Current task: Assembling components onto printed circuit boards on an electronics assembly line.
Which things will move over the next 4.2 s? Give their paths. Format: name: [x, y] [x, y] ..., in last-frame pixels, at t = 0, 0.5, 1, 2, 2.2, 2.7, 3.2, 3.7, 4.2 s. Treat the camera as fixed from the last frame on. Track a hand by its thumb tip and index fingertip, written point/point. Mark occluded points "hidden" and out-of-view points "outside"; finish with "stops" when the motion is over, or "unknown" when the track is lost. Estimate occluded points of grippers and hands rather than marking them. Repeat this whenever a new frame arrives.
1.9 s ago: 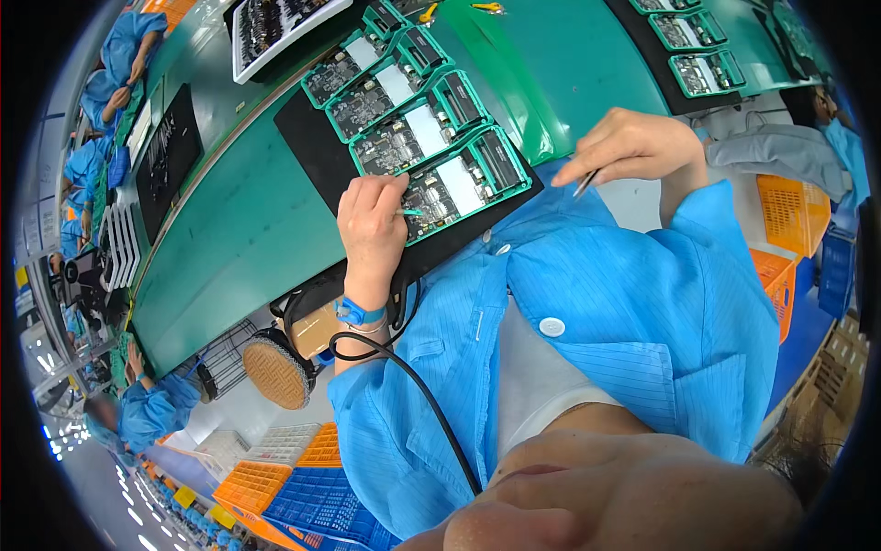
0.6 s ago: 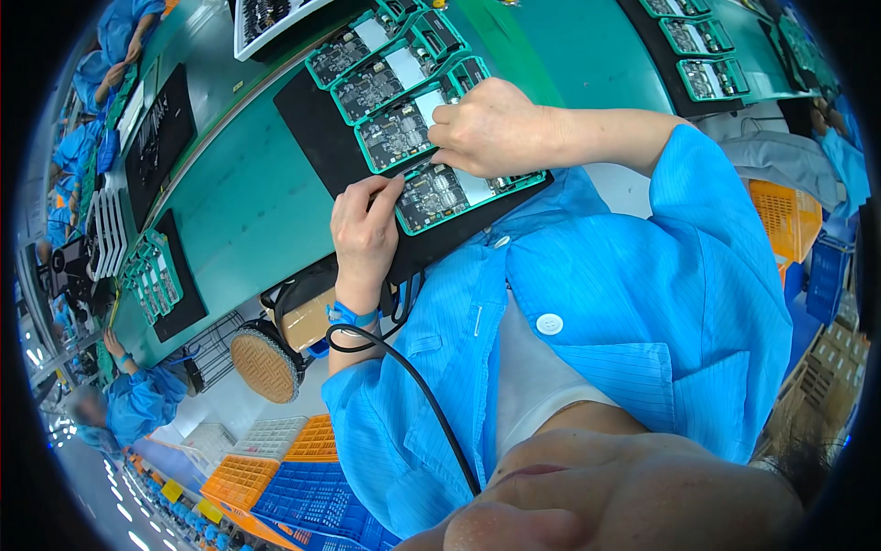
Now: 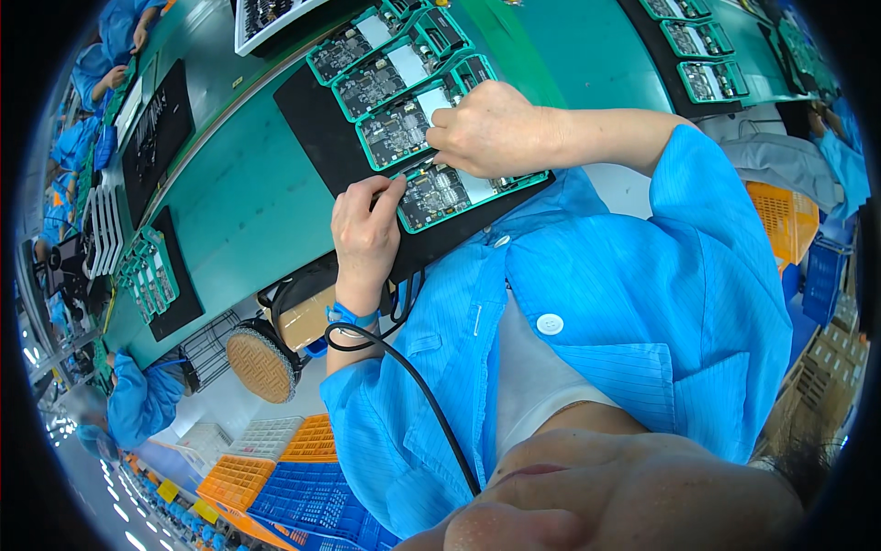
metal tweezers: [424, 164] [424, 163] [424, 164] [395, 101] [393, 102] [393, 104] [392, 105] [391, 105] [378, 65]
left hand: [390, 200]/[400, 180] [390, 200]/[401, 180] [389, 200]/[401, 179] [366, 123]/[366, 114] [364, 128]/[369, 118] [362, 132]/[371, 120] unknown
right hand: [443, 158]/[455, 141] [443, 160]/[454, 143] [445, 160]/[454, 144] [414, 91]/[428, 74] [412, 90]/[424, 73] [411, 99]/[419, 79] [409, 99]/[412, 81] [411, 100]/[413, 82] [391, 65]/[399, 47]

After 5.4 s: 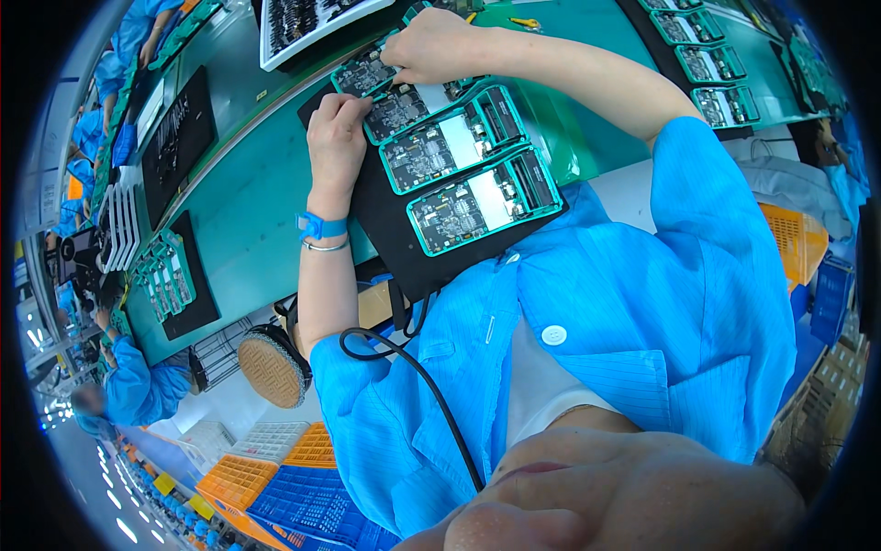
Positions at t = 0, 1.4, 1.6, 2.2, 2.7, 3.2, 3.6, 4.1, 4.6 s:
metal tweezers: [387, 85] [378, 68] [359, 57] stops
left hand: [363, 111]/[369, 104] [327, 85]/[326, 79] [330, 74]/[329, 70] [340, 75]/[340, 73] stops
right hand: [400, 79]/[402, 64] [393, 73]/[404, 56] [374, 49]/[390, 31] [377, 44]/[388, 31] [380, 35]/[394, 23] [374, 46]/[387, 33] [372, 49]/[376, 37] stops

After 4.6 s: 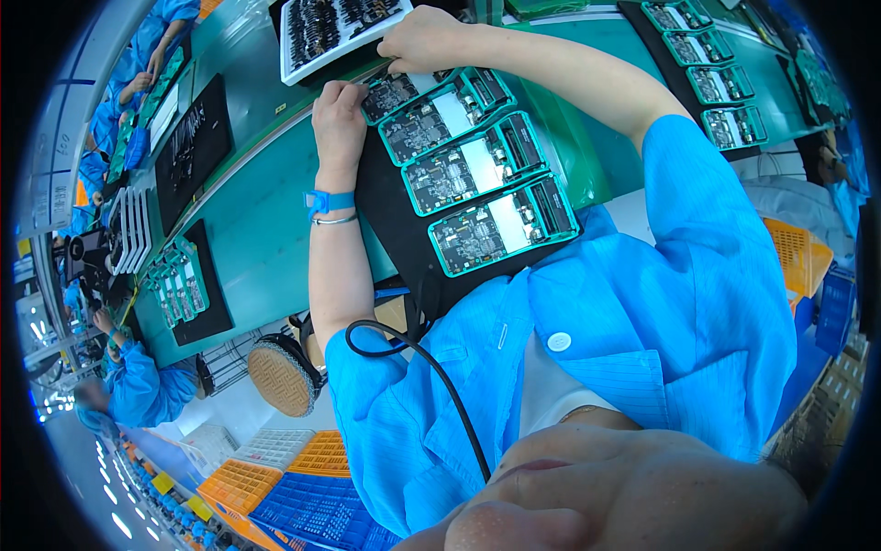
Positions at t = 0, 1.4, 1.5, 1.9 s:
black foam tray with four green-cased circuit boards: [457, 172] [457, 187] [471, 187] [492, 160]
metal tweezers: [380, 74] [505, 87] [528, 87] hidden
thin green plastic stick: hidden [322, 202] [339, 195] hidden
left hand: [359, 94]/[361, 90] [366, 214]/[342, 187] [381, 212]/[358, 183] [390, 202]/[385, 164]
right hand: [395, 67]/[399, 55] [491, 125]/[503, 126] [506, 120]/[520, 122] [557, 113]/[558, 107]

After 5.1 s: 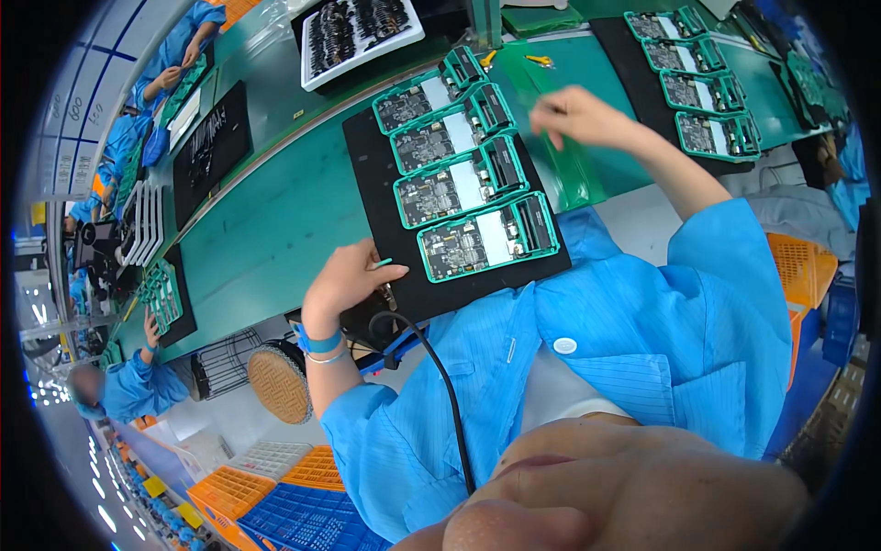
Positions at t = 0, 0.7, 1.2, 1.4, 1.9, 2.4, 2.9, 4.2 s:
black foam tray with four green-cased circuit boards: [454, 186] [408, 185] stops
metal tweezers: hidden [335, 54] [329, 58] [323, 61] [307, 76] [334, 113] [353, 89] [344, 134]
thin green plastic stick: [381, 263] [332, 125] [324, 121] [312, 128] [292, 115] [308, 115] [314, 117] [321, 120]
bunch of small black flex strips: hidden hidden hidden [317, 51] [300, 104] [333, 115] [338, 120] [336, 129]
left hand: [397, 266]/[369, 259] [339, 116]/[338, 122] [332, 111]/[332, 114] [324, 112]/[326, 115] [303, 111]/[304, 92] [329, 118]/[330, 102] [332, 118]/[341, 102] [337, 125]/[345, 110]
right hand: [529, 121]/[537, 134] [334, 61]/[332, 47] [331, 59]/[330, 50] [332, 64]/[329, 51] [306, 102]/[306, 98] [343, 110]/[323, 105] [366, 93]/[358, 84] [356, 111]/[336, 112]

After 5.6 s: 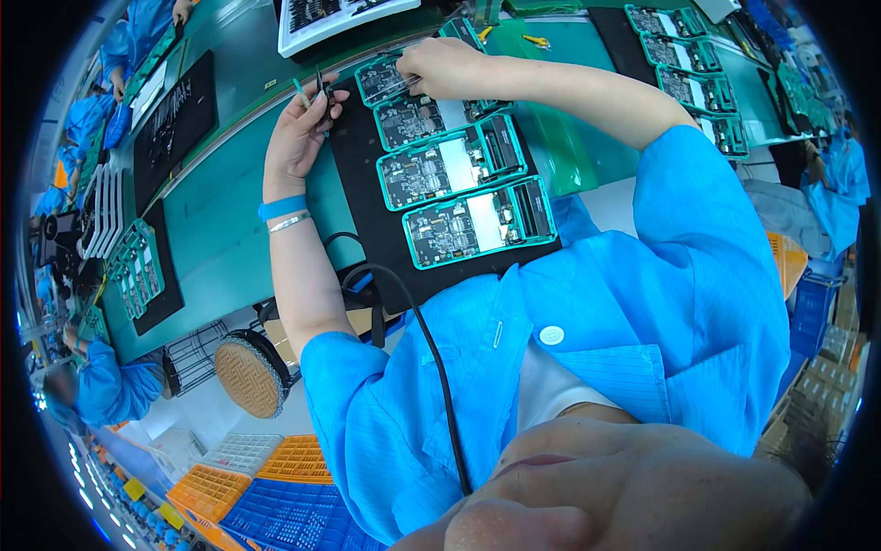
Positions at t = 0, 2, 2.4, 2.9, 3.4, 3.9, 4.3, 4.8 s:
metal tweezers: [399, 90] [368, 45] [367, 47] [363, 59] [329, 106] [346, 124] [342, 120] [391, 133]
bunch of small black flex strips: [325, 94] [322, 92] [321, 93] [323, 93] [325, 101] [337, 111] stops
left hand: [323, 95]/[333, 76] [320, 95]/[331, 76] [320, 96]/[330, 76] [320, 96]/[329, 79] [323, 102]/[333, 85] [334, 103]/[350, 92] [328, 104]/[348, 93] [326, 103]/[343, 97]
right hand: [416, 92]/[412, 80] [381, 54]/[382, 46] [384, 53]/[387, 46] [397, 49]/[391, 49] [343, 85]/[318, 86] [358, 98]/[334, 96] [357, 102]/[336, 95] [411, 139]/[411, 128]

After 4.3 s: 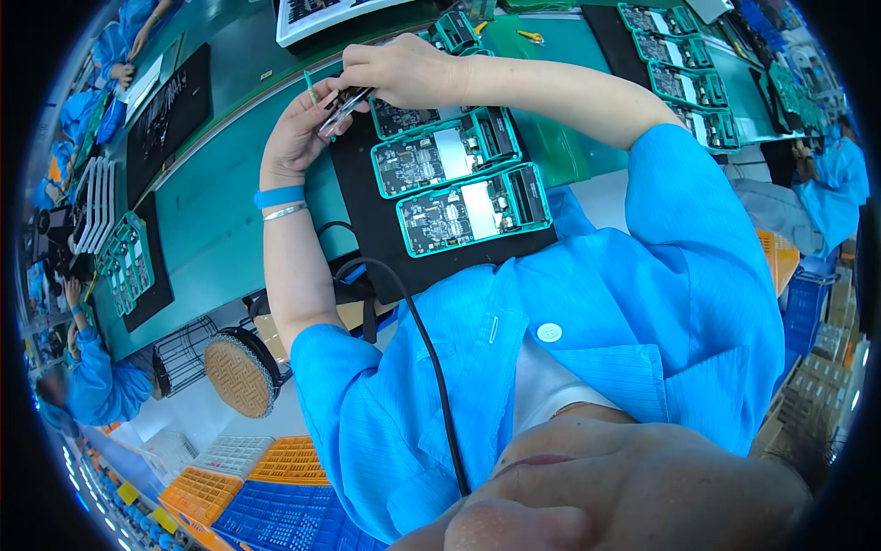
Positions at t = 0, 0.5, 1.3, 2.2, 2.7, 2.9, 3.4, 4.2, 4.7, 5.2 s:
metal tweezers: [346, 110] [394, 125] [416, 90] [545, 96] [546, 186] [554, 184] [509, 153] [430, 194] stops
thin green plastic stick: [311, 87] [304, 87] [350, 177] [431, 210] [431, 217] [416, 208] [376, 185] hidden hidden hidden
bunch of small black flex strips: [339, 101] [339, 95] [375, 165] hidden hidden hidden hidden hidden hidden hidden
left hand: [331, 95]/[351, 83] [329, 93]/[346, 88] [375, 174]/[375, 159] [438, 194]/[439, 186] [435, 193]/[435, 189] [434, 198]/[439, 191] [389, 189]/[391, 147] [402, 212]/[407, 201] [398, 222]/[412, 206] unknown
right hand: [361, 92]/[339, 85] [414, 131]/[414, 120] [412, 113]/[424, 92] [544, 111]/[546, 113] [528, 204]/[525, 205] [534, 201]/[542, 215] [534, 158]/[530, 149] [472, 192]/[474, 187] [466, 182]/[480, 175] [472, 186]/[472, 177]

